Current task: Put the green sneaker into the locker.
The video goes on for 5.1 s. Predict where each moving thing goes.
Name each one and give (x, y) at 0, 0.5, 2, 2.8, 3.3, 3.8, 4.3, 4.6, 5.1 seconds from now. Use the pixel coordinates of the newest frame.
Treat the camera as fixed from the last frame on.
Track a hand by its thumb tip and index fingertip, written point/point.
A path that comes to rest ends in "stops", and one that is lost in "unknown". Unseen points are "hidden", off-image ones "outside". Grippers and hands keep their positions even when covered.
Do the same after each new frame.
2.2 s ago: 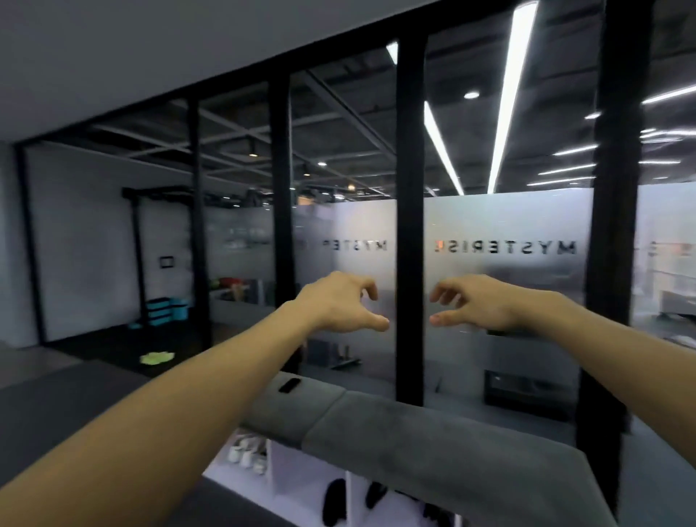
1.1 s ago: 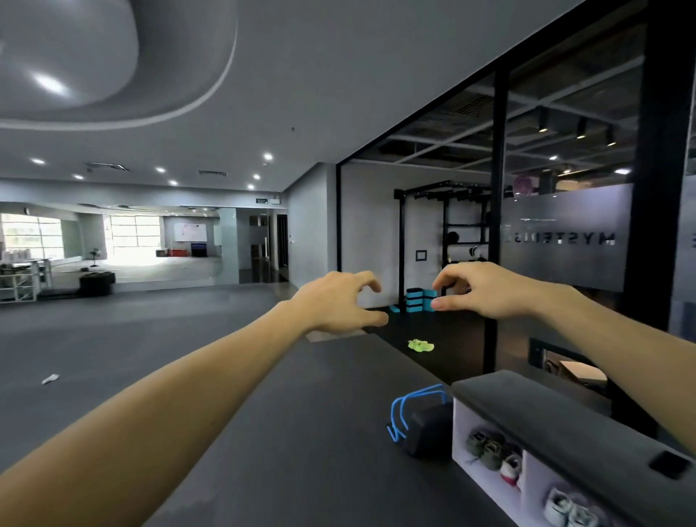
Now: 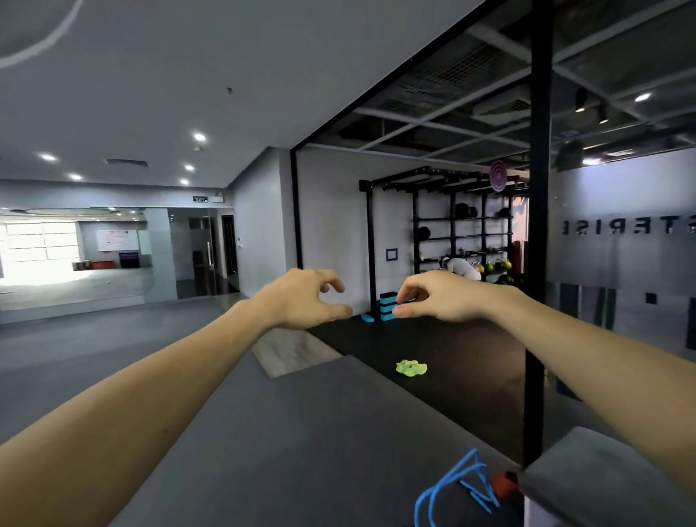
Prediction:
left hand: (355, 305)/(346, 286) (336, 267)/(333, 257) (359, 247)/(361, 243) (389, 247)/(390, 245) (406, 255)/(408, 253) (417, 285)/(419, 283) (411, 331)/(414, 331) (404, 353)/(406, 353) (397, 367)/(398, 367)
right hand: (388, 308)/(394, 301) (356, 266)/(360, 261) (370, 246)/(372, 244) (398, 247)/(402, 244) (414, 256)/(417, 253) (420, 287)/(424, 286) (413, 333)/(417, 333) (405, 353)/(409, 355) (401, 367)/(405, 368)

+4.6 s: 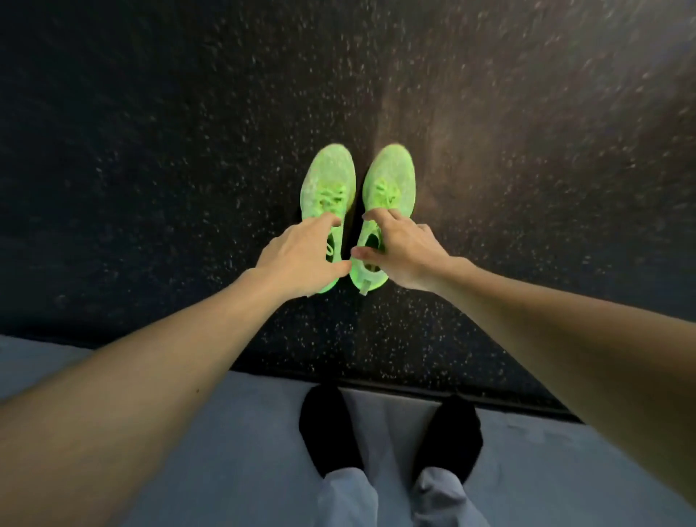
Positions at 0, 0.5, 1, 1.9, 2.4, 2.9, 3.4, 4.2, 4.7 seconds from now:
neon green sneaker: (327, 209) (324, 209) (315, 194) hidden hidden hidden hidden hidden hidden
neon green sneaker: (387, 206) (386, 208) (388, 188) hidden hidden hidden hidden hidden hidden
left hand: (354, 264)/(339, 221) (324, 293)/(322, 286) (335, 260)/(336, 261) unknown
right hand: (351, 249)/(364, 218) (349, 289)/(363, 278) (374, 253)/(377, 253) unknown

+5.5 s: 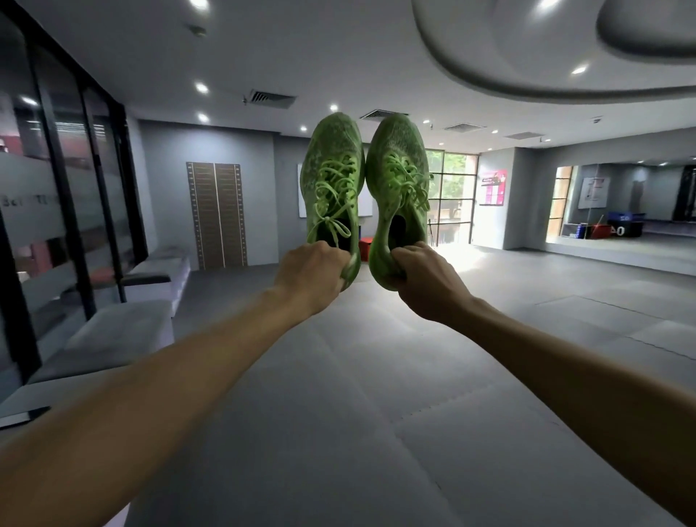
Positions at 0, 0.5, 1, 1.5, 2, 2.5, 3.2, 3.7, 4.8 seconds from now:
neon green sneaker: (333, 196) (320, 193) (317, 199) (301, 199) (288, 197) (282, 196) (260, 196) (233, 198) (182, 207)
neon green sneaker: (398, 198) (353, 195) (338, 199) (320, 199) (305, 198) (295, 196) (271, 196) (239, 198) (183, 206)
left hand: (343, 269)/(339, 269) (327, 233)/(321, 232) (322, 223)/(319, 223) (305, 218)/(302, 217) (293, 214)/(290, 213) (286, 210)/(284, 210) (262, 207)/(261, 207) (236, 209)/(234, 210) (187, 220)/(186, 220)
right hand: (399, 273)/(402, 276) (351, 233)/(355, 234) (335, 224)/(339, 223) (317, 218)/(319, 218) (306, 215)/(306, 214) (295, 211)/(295, 209) (272, 208)/(274, 208) (241, 212)/(243, 211) (186, 220)/(189, 219)

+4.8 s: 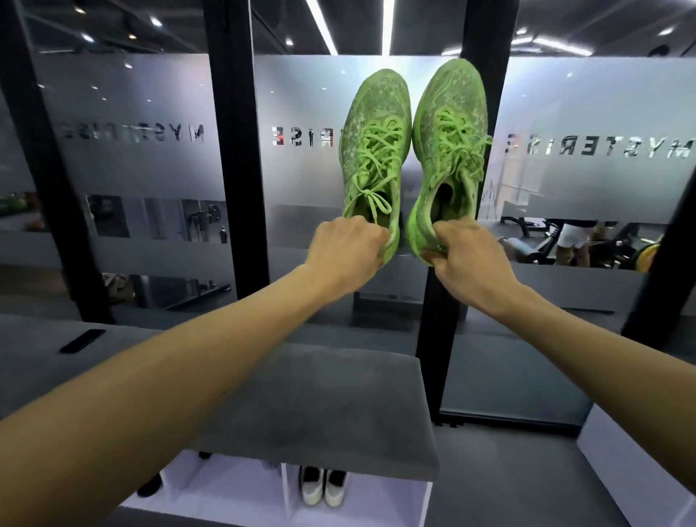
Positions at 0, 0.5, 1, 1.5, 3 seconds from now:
neon green sneaker: (375, 163) (375, 385) outside outside (365, 487)
neon green sneaker: (448, 159) (429, 376) outside outside (385, 492)
left hand: (377, 250)/(372, 246) (383, 446)/(377, 448) outside outside (376, 517)/(373, 494)
right hand: (435, 255)/(445, 254) (418, 440)/(427, 446) outside outside (379, 514)/(385, 495)

